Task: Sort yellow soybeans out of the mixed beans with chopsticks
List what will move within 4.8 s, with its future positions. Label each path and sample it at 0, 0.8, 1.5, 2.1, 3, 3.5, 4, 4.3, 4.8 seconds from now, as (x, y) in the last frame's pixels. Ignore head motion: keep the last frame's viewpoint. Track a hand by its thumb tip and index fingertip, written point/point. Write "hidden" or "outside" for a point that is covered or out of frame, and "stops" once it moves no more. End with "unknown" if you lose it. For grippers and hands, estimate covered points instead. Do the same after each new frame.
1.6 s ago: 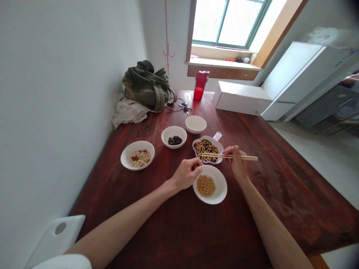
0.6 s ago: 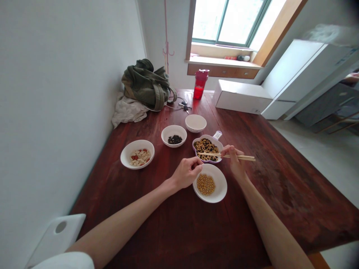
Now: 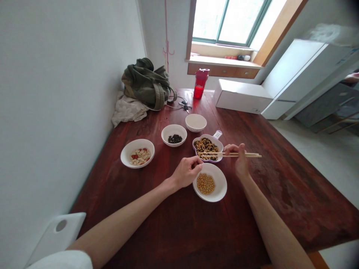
pair of wooden chopsticks: (231, 155) (228, 155) (236, 158) (234, 160) (234, 159) (241, 152) stops
right hand: (243, 145)/(227, 155) (236, 145)/(224, 155) (247, 140)/(240, 158) (245, 140)/(238, 160) (247, 140)/(238, 159) (257, 140)/(241, 153) (260, 145)/(236, 156) (258, 145)/(235, 156) (256, 145)/(236, 156)

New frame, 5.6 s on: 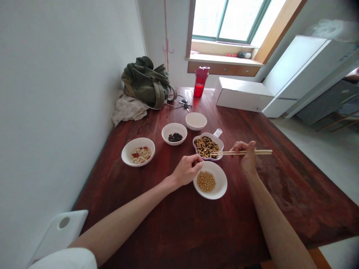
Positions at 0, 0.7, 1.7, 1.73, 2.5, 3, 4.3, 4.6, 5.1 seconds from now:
right hand: (255, 142)/(237, 154) (253, 142)/(236, 154) (251, 141)/(236, 153) (252, 141)/(236, 153) (252, 141)/(237, 154) (249, 141)/(235, 155) (251, 142)/(235, 155) (250, 141)/(235, 154) (262, 139)/(244, 153)

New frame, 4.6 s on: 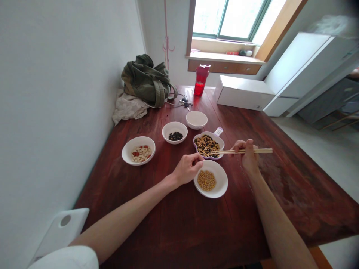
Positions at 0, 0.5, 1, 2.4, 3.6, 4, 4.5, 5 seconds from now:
pair of wooden chopsticks: (241, 151) (247, 150) (246, 151) (235, 151) (242, 149) (234, 150) (230, 151) (229, 151)
right hand: (251, 140)/(236, 153) (263, 138)/(245, 152) (264, 136)/(248, 153) (244, 140)/(231, 153) (259, 136)/(244, 151) (243, 140)/(231, 151) (237, 142)/(225, 151) (236, 142)/(225, 152)

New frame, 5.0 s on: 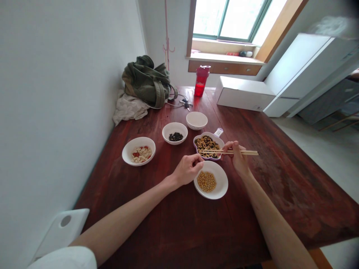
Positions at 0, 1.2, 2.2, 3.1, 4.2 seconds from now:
pair of wooden chopsticks: (229, 152) (239, 153) (237, 151) (241, 151) (236, 151)
right hand: (236, 143)/(225, 152) (254, 138)/(242, 154) (246, 141)/(231, 151) (252, 140)/(235, 150) (245, 140)/(231, 151)

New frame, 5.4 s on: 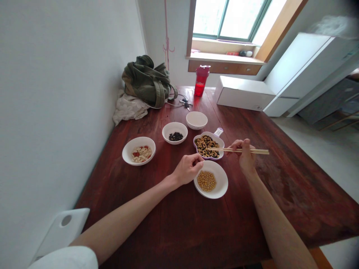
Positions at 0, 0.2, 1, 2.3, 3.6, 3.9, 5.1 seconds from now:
right hand: (248, 140)/(233, 151) (257, 138)/(241, 151) (250, 138)/(236, 148) (244, 139)/(232, 148) stops

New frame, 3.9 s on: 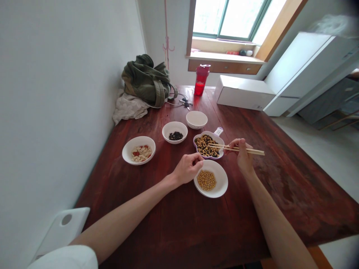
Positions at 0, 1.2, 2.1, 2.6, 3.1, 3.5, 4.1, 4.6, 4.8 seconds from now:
pair of wooden chopsticks: (236, 149) (236, 149) (236, 149) (241, 148) (237, 152) (233, 150) (227, 151) stops
right hand: (242, 140)/(230, 147) (242, 140)/(230, 147) (242, 140)/(230, 148) (253, 138)/(238, 148) (251, 137)/(239, 154) (241, 141)/(228, 149) (232, 145)/(222, 152) stops

